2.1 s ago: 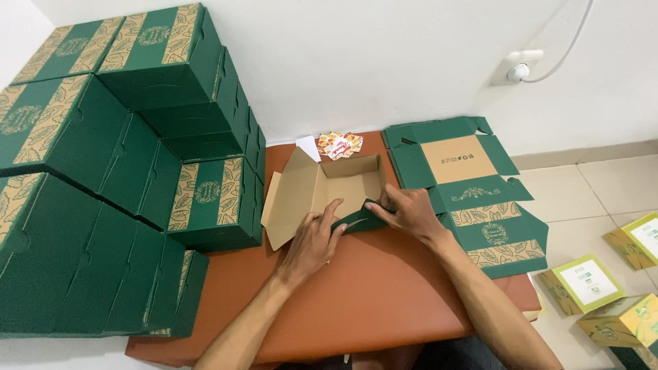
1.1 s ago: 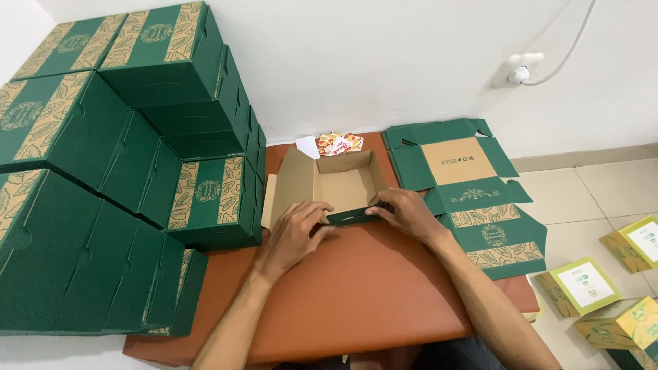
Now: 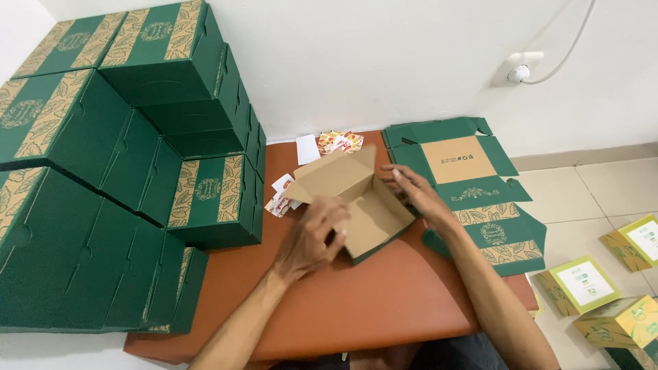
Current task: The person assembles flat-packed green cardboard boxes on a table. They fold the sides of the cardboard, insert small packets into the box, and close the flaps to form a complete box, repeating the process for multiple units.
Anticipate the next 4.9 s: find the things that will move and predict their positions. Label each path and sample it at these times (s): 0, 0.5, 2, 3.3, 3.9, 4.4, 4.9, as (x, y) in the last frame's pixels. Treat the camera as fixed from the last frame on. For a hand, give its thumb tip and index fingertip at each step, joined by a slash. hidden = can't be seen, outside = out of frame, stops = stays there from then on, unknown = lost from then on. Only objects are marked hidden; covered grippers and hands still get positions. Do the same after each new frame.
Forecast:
green cardboard box: (358, 208) (354, 214) (347, 207) (348, 195) (344, 193) stops
small printed thank-you packet: (278, 207) (294, 201) (346, 229) hidden hidden hidden hidden
left hand: (346, 228)/(347, 218) (288, 218)/(279, 186) (296, 190)/(269, 176) (316, 213)/(318, 187) (326, 213)/(332, 195) (329, 223)/(332, 194) (334, 229)/(329, 190)
right hand: (396, 171)/(384, 166) (371, 203)/(372, 183) (395, 178)/(395, 175) (384, 200)/(377, 183) (369, 207)/(361, 194) (366, 213)/(358, 194) (367, 211)/(361, 200)

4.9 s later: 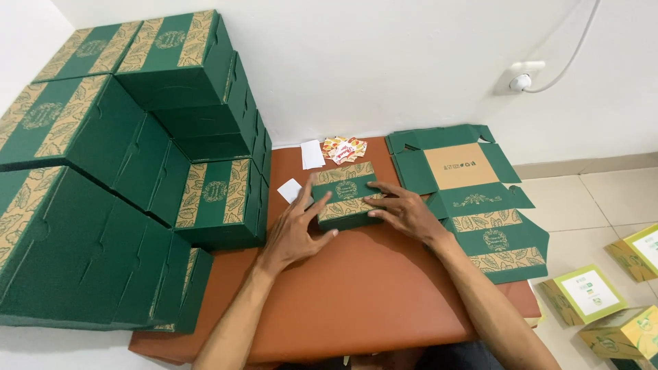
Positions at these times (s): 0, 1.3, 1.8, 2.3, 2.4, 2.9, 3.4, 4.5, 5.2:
green cardboard box: (347, 195) (202, 177) stops
green cardboard box blank: (471, 201) (471, 201) (471, 201) (476, 201) (476, 201) (481, 202) (481, 202) (474, 204) (488, 162)
left hand: (337, 232)/(333, 194) (241, 183)/(223, 177) (298, 200)/(274, 172) (323, 219)/(309, 191) (324, 218)/(304, 195) (329, 219)/(311, 200) (328, 220)/(311, 201) (328, 223)/(314, 202) (327, 219)/(317, 200)
right hand: (370, 215)/(364, 204) (377, 196)/(373, 186) (396, 187)/(411, 164) (415, 182)/(421, 184) (428, 180)/(429, 177) (421, 178)/(420, 173) (430, 170)/(435, 164) (434, 175)/(434, 162) (490, 132)/(474, 149)

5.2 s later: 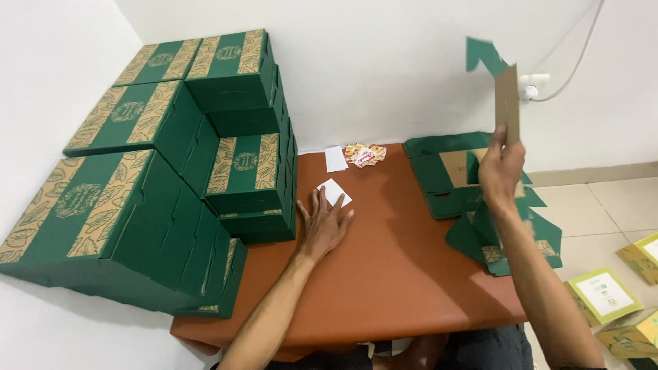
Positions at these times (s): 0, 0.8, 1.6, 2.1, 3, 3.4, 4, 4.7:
green cardboard box blank: (503, 154) (382, 160) (365, 179) (363, 180) (363, 181) (362, 179) stops
left hand: (353, 212)/(342, 197) (353, 206)/(344, 195) (323, 198)/(314, 196) (351, 223)/(352, 208) (343, 215)/(340, 215) (359, 251)/(341, 229) (367, 233)/(344, 224) (346, 203)/(332, 175)
right hand: (502, 129)/(488, 145) (409, 137)/(418, 148) (386, 209)/(379, 189) (381, 222)/(383, 209) (386, 220)/(389, 206) (384, 247)/(396, 223) (372, 232)/(391, 221) (383, 207)/(382, 171)

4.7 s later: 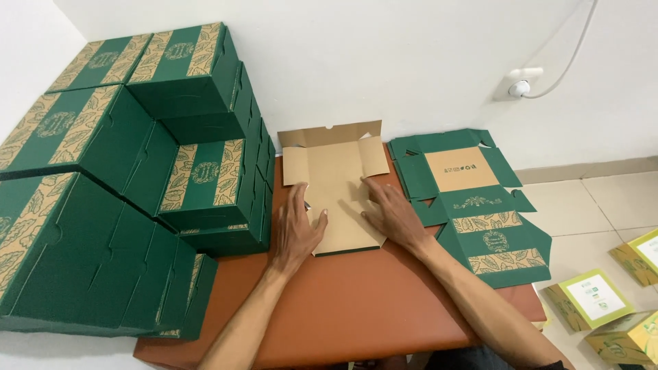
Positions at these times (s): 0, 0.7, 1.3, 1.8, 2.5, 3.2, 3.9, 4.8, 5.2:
green cardboard box blank: (337, 187) (338, 187) (335, 187) (336, 187) (341, 181) (339, 199) (348, 211) (348, 218) (344, 232)
left hand: (323, 214)/(308, 185) (327, 211)/(327, 192) (324, 211)/(305, 202) (329, 227)/(327, 207) (325, 217)/(307, 207) (319, 214)/(294, 182) (300, 233)/(324, 234) (362, 244)/(359, 215) (340, 235)/(335, 234)
right hand: (365, 216)/(363, 178) (371, 204)/(369, 188) (356, 250)/(354, 223) (369, 231)/(368, 224) (378, 204)/(378, 198) (368, 217)/(381, 172) (390, 196)/(388, 216) (363, 227)/(360, 220) (351, 245)/(346, 234)

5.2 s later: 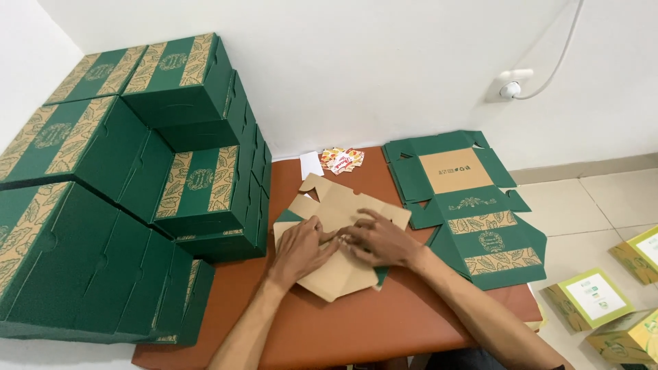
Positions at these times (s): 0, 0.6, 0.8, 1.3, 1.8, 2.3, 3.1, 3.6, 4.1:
green cardboard box blank: (339, 236) (334, 246) (333, 247) (338, 256) (341, 271) (348, 234) (344, 217) stops
left hand: (334, 239)/(330, 239) (355, 273)/(335, 246) (369, 280)/(343, 253) (329, 262)/(314, 216) (321, 261)/(351, 240) (332, 246)/(353, 230) (351, 283)/(358, 239) (358, 272)/(356, 240) (329, 228)/(316, 200)
right hand: (346, 249)/(341, 238) (358, 232)/(344, 215) (349, 233)/(340, 216) (353, 225)/(365, 229) (357, 244)/(341, 209) (375, 208)/(362, 193) (386, 202)/(381, 176) (391, 194)/(392, 189) (376, 194)/(380, 191)

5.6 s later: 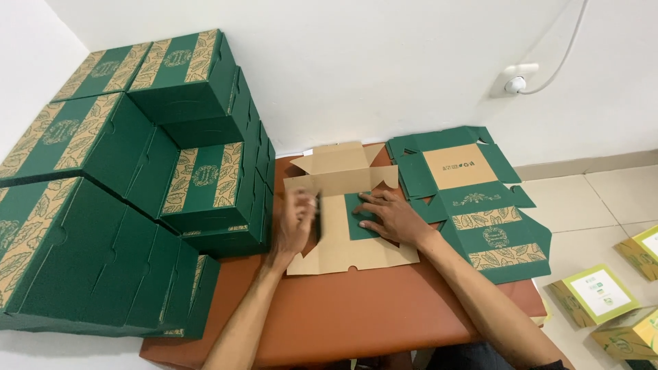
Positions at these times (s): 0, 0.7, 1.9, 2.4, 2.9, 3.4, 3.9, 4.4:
green cardboard box blank: (344, 211) (351, 204) (343, 199) (341, 196) (342, 187) (340, 190) (339, 193) (346, 213)
left hand: (312, 202)/(306, 188) (326, 235)/(329, 205) (330, 231)/(329, 207) (329, 255)/(335, 214) (313, 204)/(296, 222) (312, 216)/(316, 195) (348, 237)/(336, 231) (352, 257)/(353, 239)
right hand: (358, 221)/(357, 212) (392, 214)/(381, 174) (360, 236)/(354, 211) (388, 252)/(367, 207) (376, 217)/(390, 211) (372, 213)/(373, 208) (376, 196)/(379, 171) (374, 199)/(370, 185)

